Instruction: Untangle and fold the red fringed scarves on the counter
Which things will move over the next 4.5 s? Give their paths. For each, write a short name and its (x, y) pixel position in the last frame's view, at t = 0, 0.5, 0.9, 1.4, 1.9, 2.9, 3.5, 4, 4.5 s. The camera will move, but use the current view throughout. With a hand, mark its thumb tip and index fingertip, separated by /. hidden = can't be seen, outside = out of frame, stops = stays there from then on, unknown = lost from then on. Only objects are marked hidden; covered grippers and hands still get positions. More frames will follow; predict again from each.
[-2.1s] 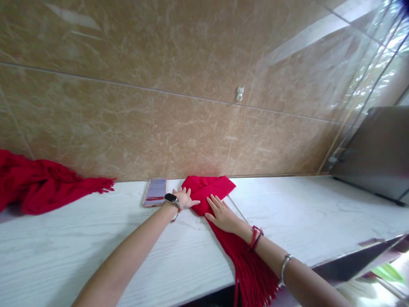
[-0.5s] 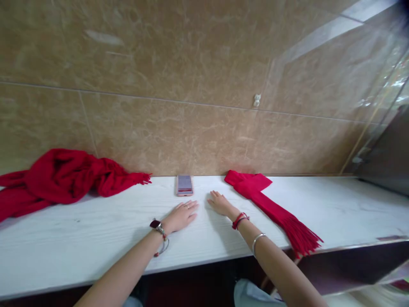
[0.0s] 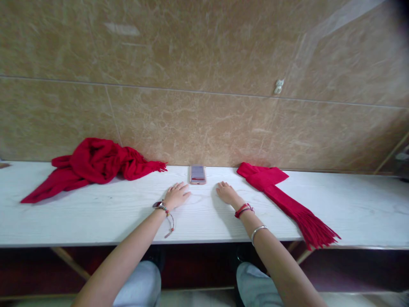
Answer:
tangled red fringed scarf: (123, 163) (123, 163) (123, 163) (123, 163) (123, 163) (130, 168) (149, 175) (177, 186) (192, 198)
left hand: (189, 194)/(189, 187) (149, 187)/(143, 175) (122, 189)/(110, 181) (120, 179)/(109, 169) (116, 171)/(103, 163) (115, 169)/(100, 159) (127, 176)/(118, 164) (180, 190)/(179, 171) (199, 192)/(195, 180)
right hand: (218, 189)/(218, 187) (190, 194)/(192, 195) (155, 193)/(159, 183) (148, 181)/(153, 170) (133, 172)/(138, 161) (141, 171)/(138, 168) (168, 180)/(166, 178) (211, 165)/(210, 165) (220, 174)/(218, 175)

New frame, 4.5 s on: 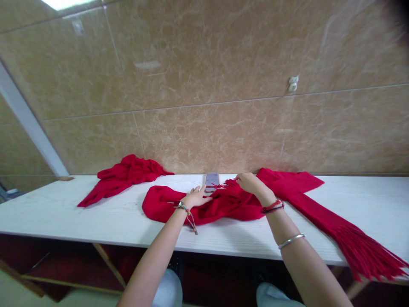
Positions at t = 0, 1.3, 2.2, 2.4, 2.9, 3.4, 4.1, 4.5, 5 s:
tangled red fringed scarf: (208, 206) (204, 208) (205, 209) (205, 209) (206, 208) (205, 202) (205, 202) (208, 198) (212, 203)
left hand: (213, 200)/(209, 188) (211, 193)/(214, 193) (212, 194)/(215, 194) (212, 193)/(215, 194) (215, 190)/(217, 191) (214, 173)/(216, 173) (199, 161)/(202, 164) (201, 167)/(205, 168) (205, 166)/(206, 171)
right hand: (234, 181)/(232, 182) (216, 191)/(215, 195) (227, 197)/(222, 194) (226, 191)/(224, 194) (224, 183)/(219, 183) (221, 166)/(219, 164) (213, 168)/(208, 170) (219, 159)/(215, 159) (218, 170)/(214, 170)

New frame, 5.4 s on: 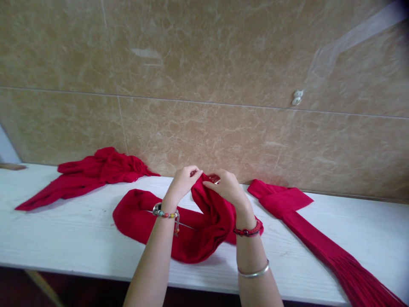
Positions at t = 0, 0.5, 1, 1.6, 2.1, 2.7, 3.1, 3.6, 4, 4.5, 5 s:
tangled red fringed scarf: (208, 223) (208, 215) (208, 216) (205, 213) (200, 211) (202, 209) (200, 211) (202, 207) (203, 207) (194, 211) (196, 212)
left hand: (202, 171)/(201, 180) (205, 173)/(206, 175) (192, 165)/(195, 169) (189, 164)/(192, 167) (181, 165)/(184, 167) (198, 164)/(198, 172) (185, 161)/(185, 168) (207, 172)/(205, 162) (207, 174)/(208, 171) (192, 165)/(194, 169) (194, 168)/(195, 172)
right hand: (206, 182)/(204, 179) (221, 168)/(216, 167) (217, 169)/(216, 169) (223, 177)/(216, 170) (219, 174)/(212, 171) (217, 167)/(218, 163) (211, 178)/(207, 173) (216, 167)/(214, 167) (213, 169)/(212, 169) (200, 178)/(200, 176) (196, 177)/(199, 174)

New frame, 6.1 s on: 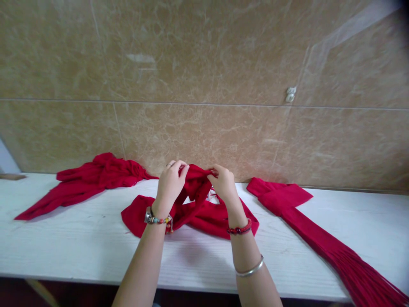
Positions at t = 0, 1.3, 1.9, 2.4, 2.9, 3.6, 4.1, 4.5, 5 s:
tangled red fringed scarf: (196, 205) (191, 203) (193, 205) (193, 224) (196, 216) (190, 223) (195, 219) (195, 214) (203, 221)
left hand: (189, 168)/(190, 168) (181, 163)/(184, 170) (181, 164)/(185, 168) (175, 161)/(179, 165) (198, 170)/(201, 177) (191, 173)/(198, 174) (186, 169)/(193, 172) (179, 165)/(187, 165) (206, 181)/(206, 178)
right hand: (210, 176)/(204, 173) (212, 182)/(206, 182) (219, 168)/(221, 172) (215, 192)/(211, 194) (212, 179)/(212, 184) (203, 192)/(203, 195) (211, 183)/(208, 180) (213, 192)/(211, 195) (214, 183)/(213, 183)

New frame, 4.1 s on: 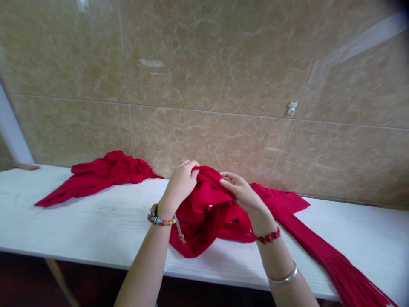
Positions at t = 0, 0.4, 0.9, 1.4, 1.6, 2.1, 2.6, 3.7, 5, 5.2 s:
tangled red fringed scarf: (203, 213) (202, 210) (209, 216) (211, 216) (208, 213) (209, 216) (200, 218) (206, 214) (201, 219) (199, 221)
left hand: (196, 169)/(202, 172) (191, 165)/(197, 166) (215, 181)/(214, 178) (211, 180)/(215, 182) (204, 169)/(207, 174) (214, 180)/(216, 183) (203, 171)/(205, 177) (206, 171)/(207, 173) (210, 172)/(209, 183) (203, 166)/(200, 179)
right hand: (219, 183)/(216, 180) (219, 192)/(216, 195) (221, 184)/(219, 183) (219, 188)/(218, 189) (217, 187)/(219, 191) (218, 181)/(218, 182) (208, 191)/(208, 193) (213, 183)/(216, 187) (212, 184)/(214, 186) (207, 197)/(210, 196)

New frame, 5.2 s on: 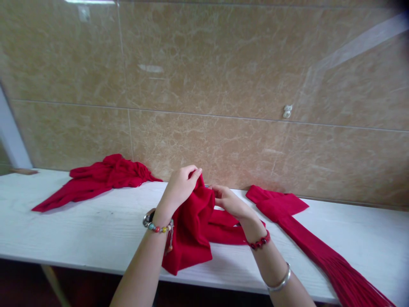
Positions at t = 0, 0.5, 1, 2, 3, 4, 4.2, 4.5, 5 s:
tangled red fringed scarf: (196, 223) (204, 231) (198, 230) (196, 232) (203, 234) (202, 231) (205, 233) (205, 235) (201, 236)
left hand: (200, 169)/(198, 182) (210, 180)/(209, 186) (210, 182)/(208, 181) (201, 174)/(201, 179) (212, 198)/(212, 199) (207, 174)/(208, 181) (209, 178)/(207, 184) (217, 189)/(214, 191) (206, 177)/(205, 183)
right hand: (204, 199)/(208, 199) (214, 181)/(215, 187) (214, 183)/(214, 188) (207, 193)/(209, 195) (220, 178)/(221, 182) (213, 192)/(214, 195) (220, 179)/(220, 185) (212, 183)/(214, 188) (209, 190)/(209, 196)

